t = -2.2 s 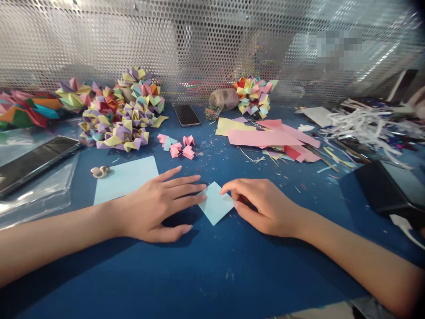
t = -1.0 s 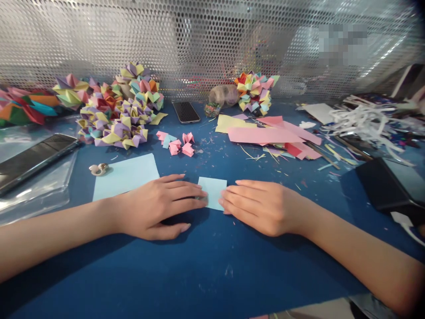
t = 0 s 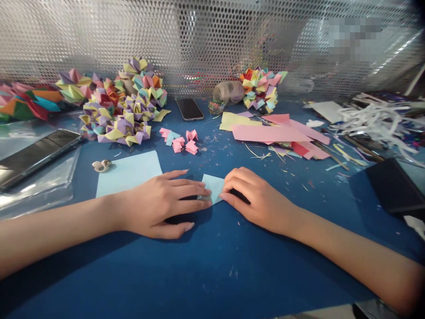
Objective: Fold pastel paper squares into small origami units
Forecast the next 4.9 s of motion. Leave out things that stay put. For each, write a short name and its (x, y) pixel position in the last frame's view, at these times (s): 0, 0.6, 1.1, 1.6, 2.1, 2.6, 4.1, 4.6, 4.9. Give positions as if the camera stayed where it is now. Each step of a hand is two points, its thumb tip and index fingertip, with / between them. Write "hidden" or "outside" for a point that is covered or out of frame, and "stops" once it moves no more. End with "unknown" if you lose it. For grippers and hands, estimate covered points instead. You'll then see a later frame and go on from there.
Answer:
small folded light blue paper: (212, 189) (212, 188) (215, 188) (220, 188) (220, 194) (219, 193) (219, 191) (226, 193) (225, 198)
left hand: (190, 225)/(213, 208) (190, 225)/(213, 209) (190, 226)/(215, 206) (191, 227)/(217, 204) (191, 232)/(215, 204) (191, 231)/(217, 211) (191, 231)/(221, 210) (189, 231)/(218, 207) (188, 224)/(213, 198)
right hand: (224, 194)/(225, 197) (220, 192)/(226, 195) (219, 192)/(220, 176) (240, 188)/(231, 184) (233, 210)/(231, 213) (233, 209)/(227, 216) (219, 195)/(233, 184) (244, 189)/(230, 187) (240, 199)/(231, 205)

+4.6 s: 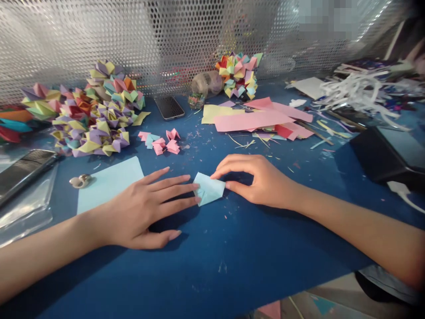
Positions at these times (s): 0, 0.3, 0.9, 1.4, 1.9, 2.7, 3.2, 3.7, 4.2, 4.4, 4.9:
small folded light blue paper: (209, 189) (208, 194) (206, 196) (202, 195) (200, 198) (200, 196) (199, 197) (200, 196) (201, 195) stops
left hand: (176, 233)/(202, 204) (173, 226)/(195, 196) (178, 234)/(202, 210) (178, 236)/(203, 209) (176, 234)/(196, 214) (176, 234)/(201, 213) (176, 235)/(204, 217) (176, 235)/(203, 214) (176, 235)/(203, 208) (182, 244)/(207, 208) (186, 260)/(207, 209)
right hand: (226, 181)/(212, 181) (223, 193)/(216, 199) (221, 204)/(215, 208) (212, 204)/(214, 202) (210, 201)/(213, 198) (208, 198)/(216, 196) (207, 196)/(216, 196) (207, 192)/(215, 194) (206, 194)/(215, 185) stops

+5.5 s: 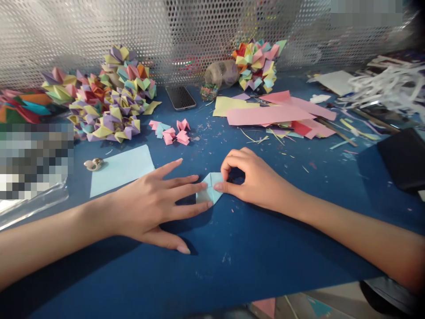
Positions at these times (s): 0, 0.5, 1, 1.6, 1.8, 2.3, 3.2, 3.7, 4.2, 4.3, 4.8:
small folded light blue paper: (210, 189) (210, 188) (208, 187) (203, 187) (201, 186) (199, 187) (201, 186) (202, 186) (208, 189) stops
left hand: (186, 250)/(211, 207) (192, 256)/(216, 204) (183, 238)/(207, 201) (194, 227)/(207, 204) stops
right hand: (216, 187)/(227, 181) (215, 187)/(226, 179) (234, 178)/(217, 179) (218, 181)/(212, 179) (215, 182)/(210, 186) (213, 189)/(211, 193) (221, 193)/(202, 187) (222, 194)/(203, 188) (235, 188)/(211, 184) (236, 188)/(218, 189) (231, 191)/(209, 189)

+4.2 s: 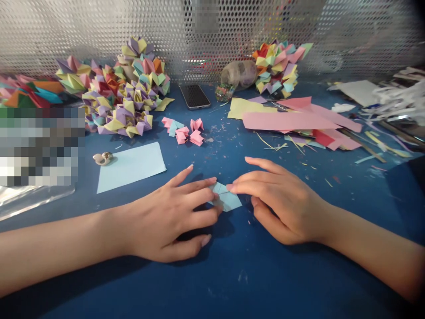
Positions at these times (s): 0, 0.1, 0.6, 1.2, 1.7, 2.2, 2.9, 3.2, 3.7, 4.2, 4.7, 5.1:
small folded light blue paper: (224, 197) (225, 197) (225, 199) (223, 201) (220, 200) (219, 198) (218, 198) (218, 198) (217, 197) stops
left hand: (206, 236)/(218, 222) (205, 236)/(219, 222) (207, 239)/(218, 221) (201, 233)/(220, 214) (186, 231)/(214, 218) (186, 232)/(214, 220) (185, 235)/(216, 220) (185, 235)/(215, 218) (187, 242)/(214, 220) (185, 244)/(213, 220) stops
right hand: (256, 200)/(231, 192) (258, 200)/(238, 199) (250, 201)/(227, 197) (244, 208)/(232, 202) (244, 221)/(231, 213) (245, 226)/(229, 213) (242, 224)/(230, 212) (247, 226)/(233, 214) (232, 206)/(229, 206) (227, 200)/(226, 204) (228, 201)/(225, 203) (226, 208)/(225, 206)

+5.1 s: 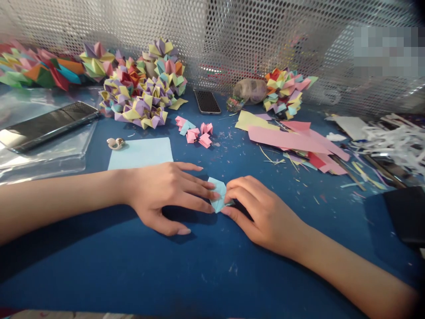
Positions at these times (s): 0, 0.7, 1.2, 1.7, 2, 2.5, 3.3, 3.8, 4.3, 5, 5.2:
left hand: (185, 231)/(214, 215) (186, 231)/(212, 216) (187, 231)/(212, 216) (186, 233)/(216, 214) (187, 237)/(216, 215) (187, 236)/(218, 216) (199, 246)/(228, 210) (208, 242)/(226, 206) (207, 253)/(224, 204) (207, 258)/(227, 208) (204, 247)/(223, 207)
right hand: (227, 206)/(225, 204) (225, 204)/(227, 206) (224, 202)/(226, 204) (221, 201)/(229, 198) (218, 202)/(229, 181) (234, 198)/(240, 199) (225, 189)/(215, 177) (224, 189)/(215, 190) (230, 193)/(216, 193) (248, 200)/(223, 180) (234, 209)/(222, 190)

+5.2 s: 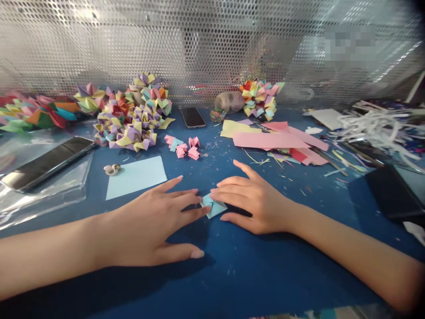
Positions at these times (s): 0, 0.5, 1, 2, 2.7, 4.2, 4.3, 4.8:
small folded light blue paper: (214, 205) (212, 182) (203, 159) (206, 171) (204, 169) (207, 173) (207, 172) (203, 169)
left hand: (199, 252)/(214, 213) (206, 195)/(205, 176) (205, 159)/(201, 153) (209, 169)/(211, 165) (211, 166)/(208, 163) (212, 174)/(207, 160) (211, 170)/(207, 159) (211, 168)/(209, 159)
right hand: (225, 213)/(212, 197) (223, 175)/(212, 175) (211, 163)/(210, 162) (215, 173)/(215, 167) (213, 177)/(217, 178) (217, 176)/(219, 174) (217, 175)/(221, 174) (217, 178)/(220, 180)

